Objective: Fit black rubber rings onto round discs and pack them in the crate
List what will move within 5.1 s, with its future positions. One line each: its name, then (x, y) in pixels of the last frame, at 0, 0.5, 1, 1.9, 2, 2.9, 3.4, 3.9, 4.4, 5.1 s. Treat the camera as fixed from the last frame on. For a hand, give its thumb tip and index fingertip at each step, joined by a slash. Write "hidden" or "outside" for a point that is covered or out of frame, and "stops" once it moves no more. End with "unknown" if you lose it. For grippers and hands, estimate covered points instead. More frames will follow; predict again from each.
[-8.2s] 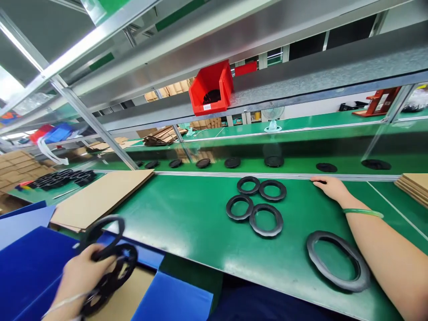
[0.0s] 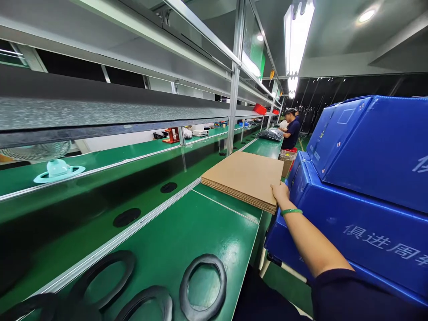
black rubber ring: (104, 281) (104, 281) (104, 281) (91, 268) (87, 277) (138, 273) (135, 277) (135, 277) (136, 276) (134, 273)
black round disc: (127, 218) (127, 218) (127, 218) (116, 229) (115, 230) (136, 253) (135, 271) stops
right hand: (272, 185)/(275, 184) (272, 186)/(276, 185) (242, 182)/(243, 177) (112, 229)/(109, 228) (111, 228)/(110, 229) (144, 241)/(142, 242) (138, 277)/(135, 275) (141, 273)/(133, 278) (136, 273)/(136, 273) (139, 251)/(135, 247)

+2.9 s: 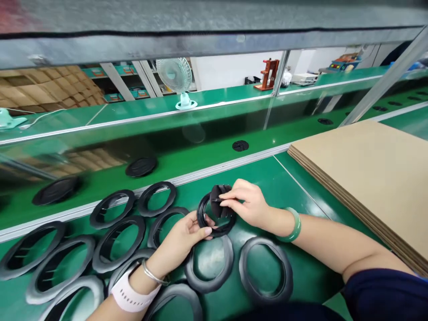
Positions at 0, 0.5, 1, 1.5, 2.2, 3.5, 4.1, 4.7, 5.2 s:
black rubber ring: (216, 214) (214, 213) (214, 214) (215, 214) (215, 212) (214, 190) (177, 160) stops
black round disc: (219, 202) (216, 213) (216, 213) (216, 213) (215, 212) (215, 190) (177, 160) stops
black rubber ring: (157, 199) (157, 199) (157, 199) (157, 199) (157, 199) (155, 197) (208, 215) (210, 214) (207, 210)
black round disc: (240, 145) (240, 145) (240, 145) (240, 145) (240, 145) (240, 145) (240, 145) (224, 154) (205, 207)
left hand: (214, 231)/(212, 217) (217, 233)/(206, 213) (215, 233)/(206, 215) (216, 234)/(207, 216) (216, 234)/(204, 211) (149, 212)/(162, 206) (196, 210)/(202, 213) (211, 231)/(202, 212) (210, 226)/(201, 205)
right hand: (226, 197)/(225, 195) (216, 220)/(214, 216) (219, 220)/(213, 220) (215, 217)/(215, 214) (220, 197)/(218, 191) (230, 180)/(227, 178) (211, 155)/(205, 149) (226, 153)/(225, 154) (208, 204)/(206, 202)

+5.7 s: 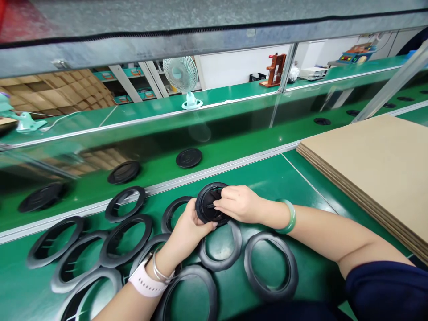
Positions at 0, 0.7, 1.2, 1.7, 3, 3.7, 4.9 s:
black rubber ring: (214, 204) (214, 205) (214, 206) (214, 207) (213, 206) (214, 210) (222, 148)
black round disc: (214, 204) (214, 205) (214, 206) (214, 207) (212, 206) (215, 209) (222, 149)
black rubber ring: (126, 203) (126, 203) (126, 203) (126, 203) (126, 203) (126, 203) (187, 201)
left hand: (219, 222)/(207, 204) (218, 222)/(207, 205) (219, 223)/(208, 205) (218, 225)/(208, 205) (213, 216)/(205, 197) (209, 209)/(207, 199) (182, 211)/(184, 201)
right hand: (217, 208)/(217, 208) (217, 208)/(218, 206) (216, 209)/(216, 207) (215, 210)/(215, 208) (216, 195)/(221, 191) (214, 211)/(214, 195) (224, 160)/(221, 150)

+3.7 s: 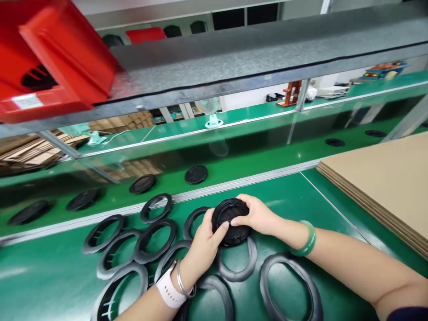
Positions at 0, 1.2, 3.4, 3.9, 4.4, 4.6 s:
black rubber ring: (231, 222) (243, 161) (240, 165) stops
black round disc: (231, 222) (243, 161) (240, 165) stops
black rubber ring: (156, 208) (209, 210) hidden (241, 239) stops
left hand: (227, 220)/(225, 210) (205, 218)/(205, 209) unknown
right hand: (231, 223)/(232, 207) (242, 175)/(239, 165) (251, 195)/(246, 186) stops

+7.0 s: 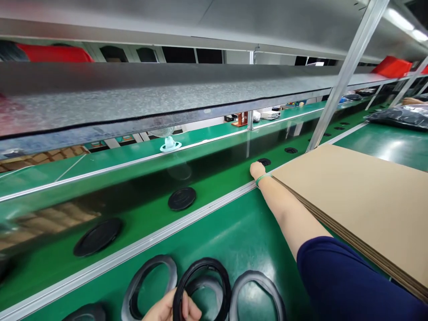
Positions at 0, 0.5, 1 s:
black round disc: (263, 162) (263, 163) (237, 175)
right hand: (247, 170)/(251, 167) (255, 165)/(255, 163) (239, 175)/(235, 171)

